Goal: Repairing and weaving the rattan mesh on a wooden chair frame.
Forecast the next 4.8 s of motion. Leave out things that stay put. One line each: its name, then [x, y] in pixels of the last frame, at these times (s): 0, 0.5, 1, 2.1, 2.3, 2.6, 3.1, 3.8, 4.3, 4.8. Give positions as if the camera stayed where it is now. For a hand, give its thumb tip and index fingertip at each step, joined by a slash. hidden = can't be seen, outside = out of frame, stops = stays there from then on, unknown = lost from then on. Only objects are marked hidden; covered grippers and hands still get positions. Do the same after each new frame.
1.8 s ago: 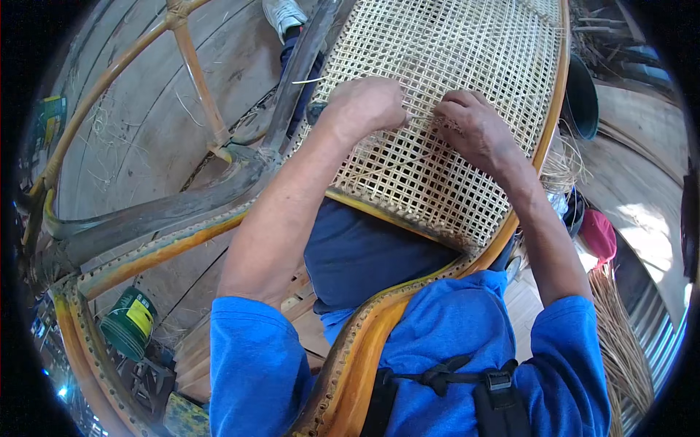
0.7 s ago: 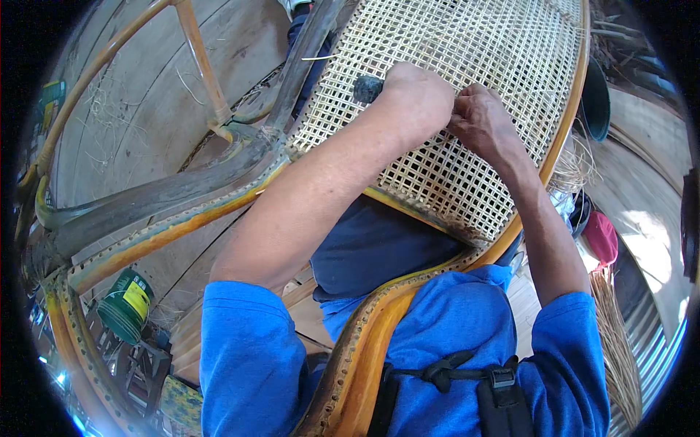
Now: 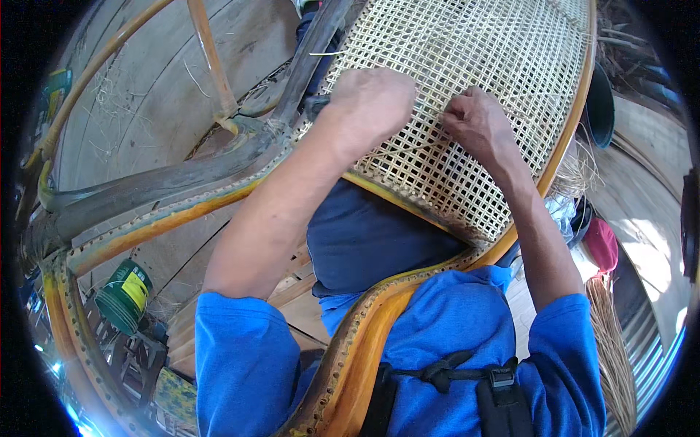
knife with dark wrapped handle: [319, 106] [357, 93] [368, 89] [405, 102] [407, 114] [318, 149] [276, 181] [322, 107] [328, 92] [309, 95]
thin rattan strand: [427, 120] [439, 133] [451, 122] [470, 105] [475, 104] [414, 117] [304, 166] [427, 120] [423, 111] [416, 116]
left hand: [406, 104]/[387, 102] [414, 108]/[415, 108] [420, 107]/[419, 108] [413, 118]/[390, 122] [393, 119]/[375, 122] [307, 158]/[297, 163] [301, 175]/[283, 182] [390, 107]/[388, 111] [400, 109]/[397, 107] [377, 106]/[371, 104]
right hand: [441, 112]/[445, 121] [445, 116]/[452, 120] [443, 114]/[446, 117] [517, 120]/[525, 124] [516, 98]/[522, 103] [480, 103]/[482, 96] [339, 152]/[340, 146] [442, 118]/[452, 128] [429, 110]/[442, 117] [422, 115]/[431, 120]

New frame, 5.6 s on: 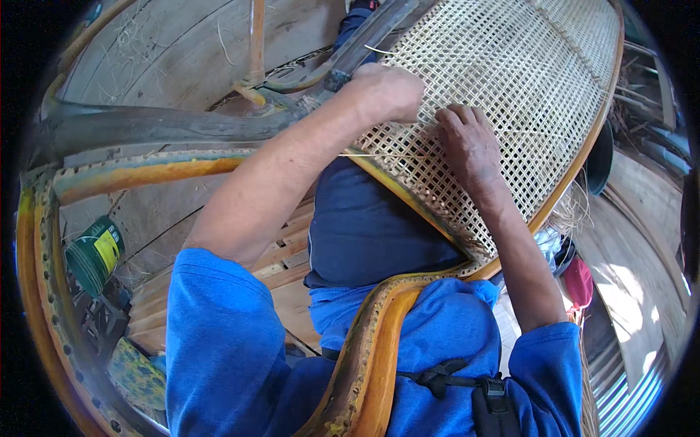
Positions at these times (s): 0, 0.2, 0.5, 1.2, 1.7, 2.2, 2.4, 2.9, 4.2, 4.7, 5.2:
knife with dark wrapped handle: [340, 80] [300, 76] [339, 90] [345, 95] [302, 84] [349, 83] [362, 75] hidden [406, 118] [343, 114] [339, 110]
thin rattan strand: [428, 121] [411, 116] [429, 132] [430, 129] [410, 122] [418, 140] [414, 151] [405, 155] [441, 130] [402, 127] [350, 128]
left hand: [405, 113]/[398, 106] [379, 105]/[372, 98] [400, 112]/[396, 111] [410, 122]/[402, 120] [374, 104]/[370, 99] [398, 112]/[396, 114] [407, 115]/[408, 113] [398, 123]/[397, 119] [392, 127]/[380, 124] [335, 125]/[317, 125] [331, 122]/[320, 124]
right hand: [440, 128]/[444, 121] [435, 114]/[443, 113] [437, 135]/[441, 135] [436, 133]/[442, 136] [426, 115]/[434, 114] [425, 133]/[432, 136] [424, 135]/[432, 135] [422, 128]/[433, 134] [465, 130]/[475, 136] [456, 116]/[456, 114] [352, 118]/[353, 116]

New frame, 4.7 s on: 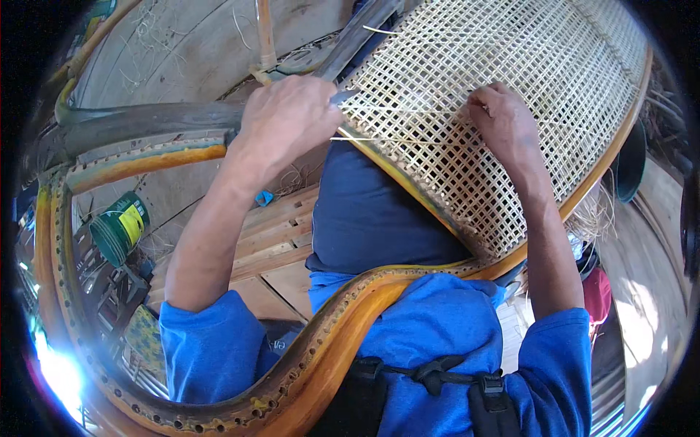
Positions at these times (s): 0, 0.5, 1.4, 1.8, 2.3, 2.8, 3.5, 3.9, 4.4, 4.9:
knife with dark wrapped handle: [340, 97] [334, 94] [337, 62] [330, 72] [252, 55] [321, 66] [324, 66] [293, 57] [381, 86] [381, 91]
thin rattan strand: [405, 110] [347, 112] [410, 138] [409, 136] [365, 88] [393, 137] [386, 136] [395, 108] [395, 129] [392, 131]
left hand: [330, 109]/[315, 108] [325, 106]/[316, 108] [385, 100]/[388, 98] [390, 103]/[386, 101] [346, 79]/[330, 72] [368, 102]/[370, 100] [375, 103]/[379, 97] [346, 95]/[345, 86] [362, 104]/[360, 94] [367, 106]/[364, 98]
right hand: [468, 100]/[469, 98] [350, 101]/[353, 99] [430, 116]/[440, 121] [428, 114]/[436, 121] [378, 91]/[384, 95] [413, 112]/[423, 119] [416, 114]/[421, 117] [432, 102]/[431, 94] [421, 113]/[422, 108] [430, 111]/[425, 102]

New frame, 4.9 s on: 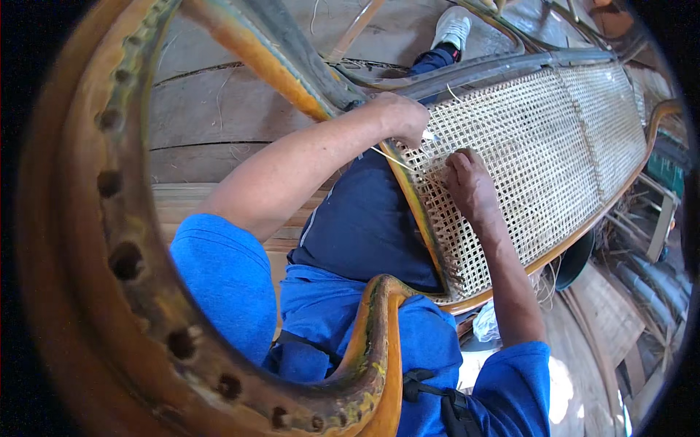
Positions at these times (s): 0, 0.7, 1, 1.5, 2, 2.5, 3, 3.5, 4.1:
knife with dark wrapped handle: [424, 135] [428, 126] [425, 128] [427, 126] [419, 126] [409, 129] [393, 131] [379, 114] [362, 95]
thin rattan strand: [416, 169] [419, 168] [420, 169] [414, 168] [420, 169] [414, 166] hidden hidden [397, 164]
left hand: [410, 141]/[406, 133] [408, 136]/[393, 137] [402, 136]/[390, 132] [402, 138]/[392, 134] [387, 131]/[386, 129] [385, 132]/[383, 127] [381, 136]/[374, 125] [414, 143]/[401, 138] [398, 131]/[394, 128]
right hand: [452, 168]/[451, 160] [452, 163]/[452, 157] [451, 165]/[448, 158] [454, 163]/[453, 162] [465, 149]/[463, 146] [447, 157]/[443, 150] [435, 164]/[429, 159] [412, 144]/[409, 131] [436, 166]/[436, 167]

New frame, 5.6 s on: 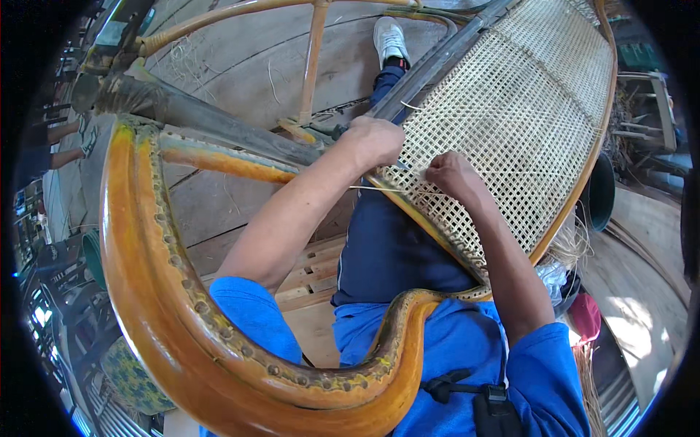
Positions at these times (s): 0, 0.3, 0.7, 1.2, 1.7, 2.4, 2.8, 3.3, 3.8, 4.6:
knife with dark wrapped handle: [398, 164] [353, 126] [345, 130] [350, 123] [308, 120] [322, 130] [359, 114] [347, 118] [301, 105] [376, 152]
thin rattan strand: [394, 190] [399, 190] [392, 189] [398, 189] [383, 186] [386, 189] [390, 190] [386, 188] [377, 189] [373, 190]
left hand: [383, 157]/[383, 152] [387, 158]/[392, 153] [392, 165]/[388, 159] [394, 169]/[387, 156] [350, 153]/[351, 144] [370, 155]/[369, 150] [385, 158]/[388, 153] [387, 166]/[384, 155] [361, 148]/[354, 134] [360, 162]/[346, 157]
right hand: [426, 174]/[435, 181] [427, 175]/[430, 176] [420, 171]/[424, 174] [418, 176]/[425, 178] [416, 160]/[417, 165] [410, 168]/[412, 173] [417, 168]/[418, 171] [410, 170]/[415, 173] [413, 170]/[413, 169] [400, 162]/[403, 162]

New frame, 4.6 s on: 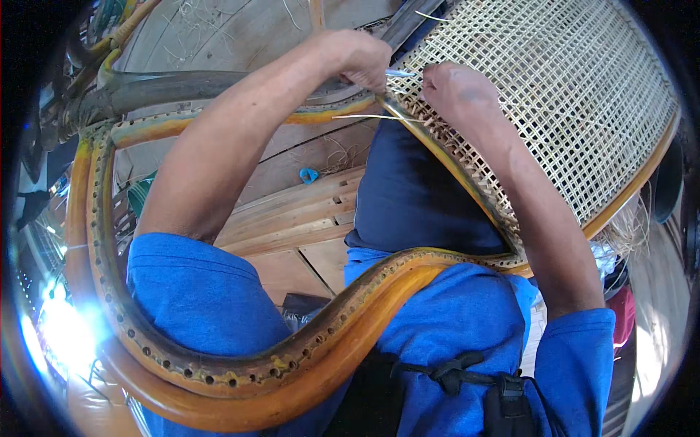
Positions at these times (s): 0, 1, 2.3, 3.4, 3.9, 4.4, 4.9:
knife with dark wrapped handle: [395, 73] [348, 24] [344, 25] [405, 74] [395, 74] [386, 75] [383, 80]
thin rattan strand: [394, 118] [407, 117] [403, 119] [388, 119] [386, 119] [392, 118] [443, 124]
left hand: [374, 86]/[357, 80] [385, 73]/[392, 68] [392, 90]/[384, 80] [387, 92]/[374, 86] [388, 89]/[378, 87] [370, 88]/[356, 82] [371, 93]/[361, 92]
right hand: [427, 85]/[433, 85] [430, 104]/[433, 106] [427, 97]/[426, 90] [414, 90]/[420, 90] [410, 93]/[417, 91] [421, 75]/[424, 73] [553, 123]/[553, 122]

